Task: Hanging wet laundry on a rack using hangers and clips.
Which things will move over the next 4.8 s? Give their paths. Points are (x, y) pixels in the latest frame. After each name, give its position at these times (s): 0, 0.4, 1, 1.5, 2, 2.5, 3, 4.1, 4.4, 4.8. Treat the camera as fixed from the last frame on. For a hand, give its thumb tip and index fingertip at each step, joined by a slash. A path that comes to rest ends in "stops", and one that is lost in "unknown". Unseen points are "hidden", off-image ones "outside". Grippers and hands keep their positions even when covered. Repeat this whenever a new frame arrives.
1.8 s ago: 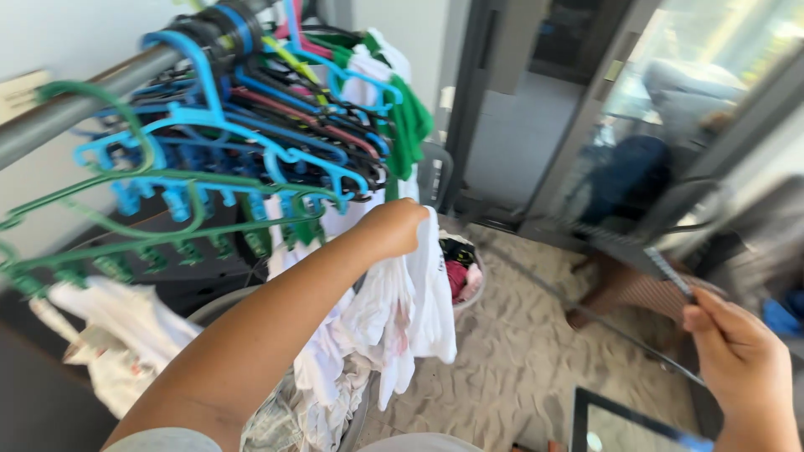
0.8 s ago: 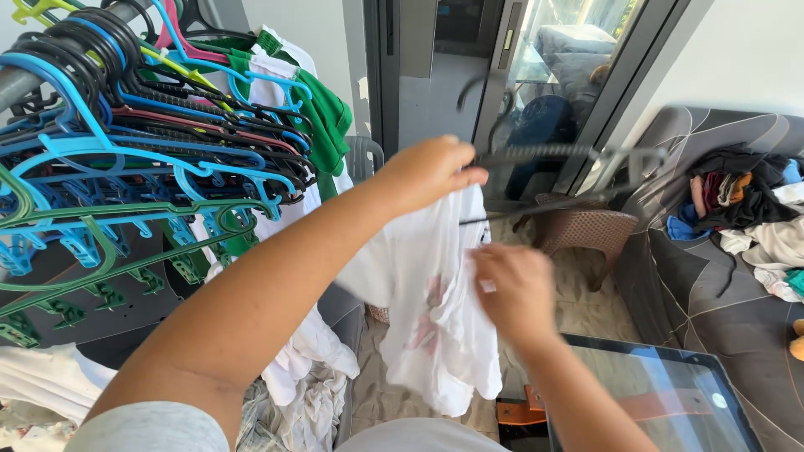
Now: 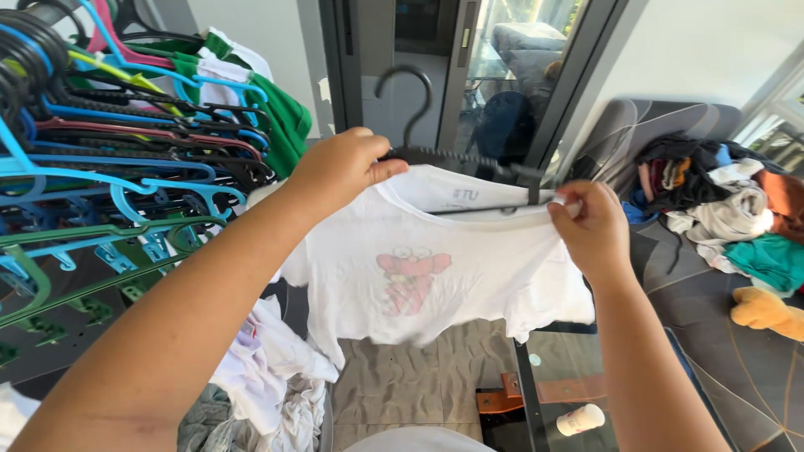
black plastic hanger: (421, 163) (413, 164) (403, 172) (377, 178) (410, 170) (449, 142) (406, 146) (360, 158) (366, 153) (421, 96)
white T-shirt with pink cartoon print: (421, 264) (416, 268) (408, 265) (386, 264) (396, 268) (420, 247) (414, 232) (381, 236) (385, 236) (424, 187)
left hand: (403, 168)/(367, 163) (400, 174)/(361, 172) (389, 182)/(354, 179) (369, 188)/(339, 191) (361, 193)/(349, 154) (320, 197)/(302, 198) (351, 180)/(337, 182) (308, 201)/(293, 212) (312, 203)/(301, 205) (307, 207)/(291, 192)
right hand: (556, 203)/(563, 195) (567, 176)/(557, 178) (543, 160)/(534, 167) (497, 165)/(485, 139) (490, 179)/(491, 165) (516, 151)/(517, 140) (481, 144)/(484, 131) (422, 139)/(413, 137) (422, 143)/(416, 132) (478, 98)/(482, 85)

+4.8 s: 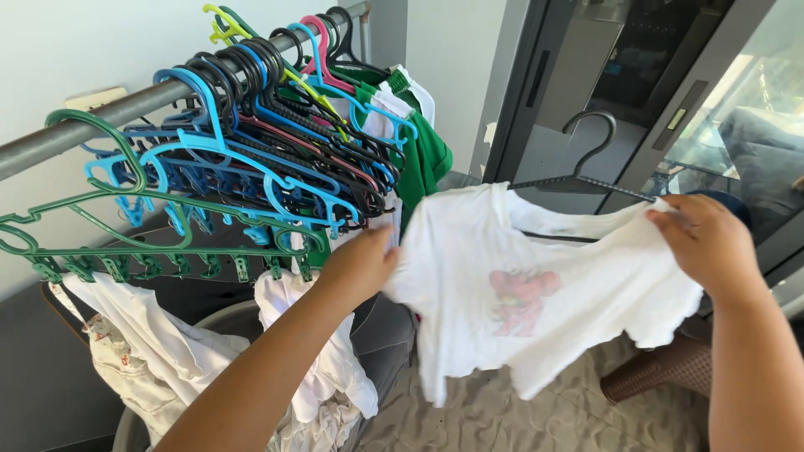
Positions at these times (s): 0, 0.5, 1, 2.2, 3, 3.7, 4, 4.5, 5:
black plastic hanger: (575, 185) (566, 145) (581, 77) hidden hidden hidden hidden hidden hidden
white T-shirt with pink cartoon print: (528, 289) (544, 259) (529, 191) (444, 131) hidden hidden hidden hidden hidden
small off-white garment: hidden hidden hidden hidden hidden outside outside (186, 422) (186, 326)
left hand: (395, 250)/(389, 228) (456, 158)/(442, 170) (387, 78)/(397, 57) (401, 123)/(392, 116) (200, 413)/(209, 404) outside outside (146, 437)/(162, 399) (174, 361)/(157, 327)
right hand: (652, 217)/(666, 203) (644, 176)/(658, 172) (646, 117)/(660, 109) (415, 92)/(420, 80) (330, 398)/(335, 402) outside (237, 445)/(246, 429) (188, 422)/(183, 392) (234, 437)/(258, 402)

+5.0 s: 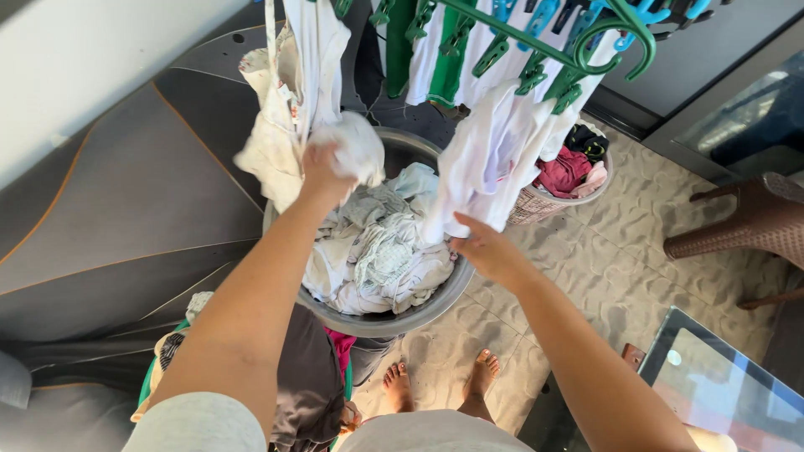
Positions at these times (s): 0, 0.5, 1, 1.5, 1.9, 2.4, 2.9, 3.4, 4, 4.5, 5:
pale green checked cloth: (383, 255) (373, 247) (284, 183) (275, 193) stops
small off-white garment: (354, 148) (424, 220) (424, 220) (424, 220) (424, 220) (424, 220) (408, 236) (363, 176) (378, 169) (392, 163) (392, 163)
left hand: (352, 179)/(332, 144) (385, 281)/(377, 275) (343, 200)/(316, 178) (409, 256)/(406, 255) (436, 253)/(429, 252) (391, 232)/(380, 217) (384, 211)/(381, 215) (367, 190)/(354, 166) (409, 283)/(400, 275) (386, 231)/(382, 224) (429, 313)/(420, 316)
right hand: (456, 242)/(461, 218) (483, 227)/(507, 192) (495, 198)/(502, 181) (507, 207)/(519, 191) (516, 223)/(535, 200) (499, 236)/(522, 213) (455, 276)/(452, 266) (446, 277)/(444, 268) (460, 299)/(459, 293) (463, 297)/(459, 292) (472, 309)/(467, 304)

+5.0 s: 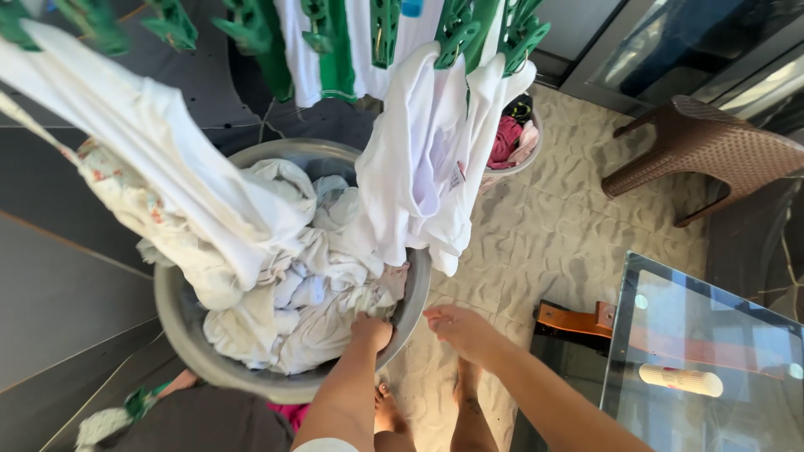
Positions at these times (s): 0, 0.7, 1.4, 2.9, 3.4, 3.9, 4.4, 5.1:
small white sock: hidden (389, 297) (292, 313) (359, 284) hidden hidden hidden hidden
left hand: (388, 323)/(380, 327) (374, 295)/(371, 299) (258, 301)/(255, 283) (189, 427)/(193, 409) (208, 406)/(205, 392) (250, 379)/(246, 364) (239, 375)/(241, 364) (289, 314)/(300, 315)
right hand: (432, 322)/(424, 315) (445, 310)/(439, 305) (361, 340)/(363, 329) (344, 238)/(360, 228) (318, 294)/(305, 257) (302, 347)/(253, 337) (314, 251)/(306, 238) (322, 278)/(301, 261)

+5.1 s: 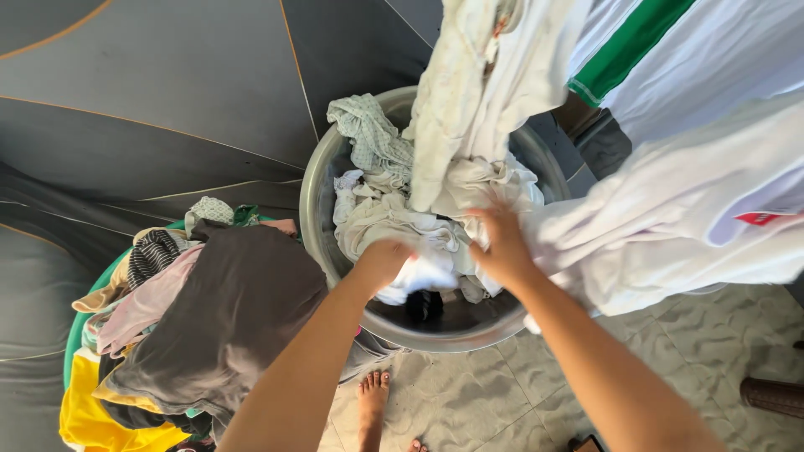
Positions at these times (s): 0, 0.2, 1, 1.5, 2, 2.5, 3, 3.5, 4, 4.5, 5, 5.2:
cream garment with dark label: hidden hidden hidden hidden hidden hidden hidden hidden hidden (385, 242) (408, 216) (413, 208)
left hand: (408, 251)/(410, 261) (462, 210)/(470, 217) (416, 272)/(411, 257) (403, 252)/(386, 232) (386, 258)/(376, 246) (497, 355)/(492, 351) (386, 234)/(384, 228) (432, 282)/(434, 290) (358, 235)/(355, 250) (505, 221)/(508, 202) (353, 240)/(350, 242) (343, 211)/(344, 210)
right hand: (473, 243)/(471, 212) (444, 250)/(446, 222) (484, 244)/(509, 200) (500, 272)/(498, 243) (499, 270)/(501, 251) (464, 284)/(484, 261) (475, 289)/(471, 276) (469, 275)/(480, 258) (480, 279)/(513, 259) (407, 319)/(402, 296) (559, 224)/(578, 215) (518, 242)/(540, 231)

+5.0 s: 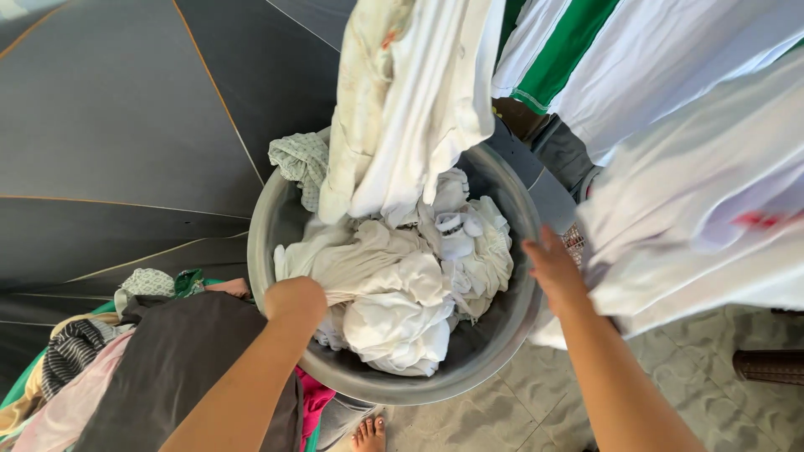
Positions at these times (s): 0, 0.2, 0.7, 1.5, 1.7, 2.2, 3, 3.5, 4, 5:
cream garment with dark label: (364, 261) (365, 255) (331, 212) (279, 228) stops
crumpled white garment: (396, 329) (396, 329) (396, 329) (403, 322) (415, 309) (533, 160) (382, 322) (384, 320) (540, 402) (540, 402)
white cloth with red print: hidden hidden hidden hidden hidden hidden (445, 257) (445, 257) (467, 261) (627, 336)
left hand: (311, 296)/(310, 297) (291, 271)/(293, 268) (280, 119)/(297, 96) (334, 279)/(320, 263) (327, 303)/(325, 290) (305, 315)/(310, 301) (330, 359)/(320, 339) (319, 262)/(308, 270) (414, 262)/(405, 261) (596, 296)/(562, 232)
right hand: (520, 244)/(538, 229) (484, 266)/(505, 250) (450, 305)/(488, 268) (429, 327)/(436, 307) (448, 304)/(457, 279) (587, 126)/(604, 67) (528, 297)/(527, 275) (575, 294)/(585, 271) (633, 294)/(621, 283) (616, 313)/(613, 274)

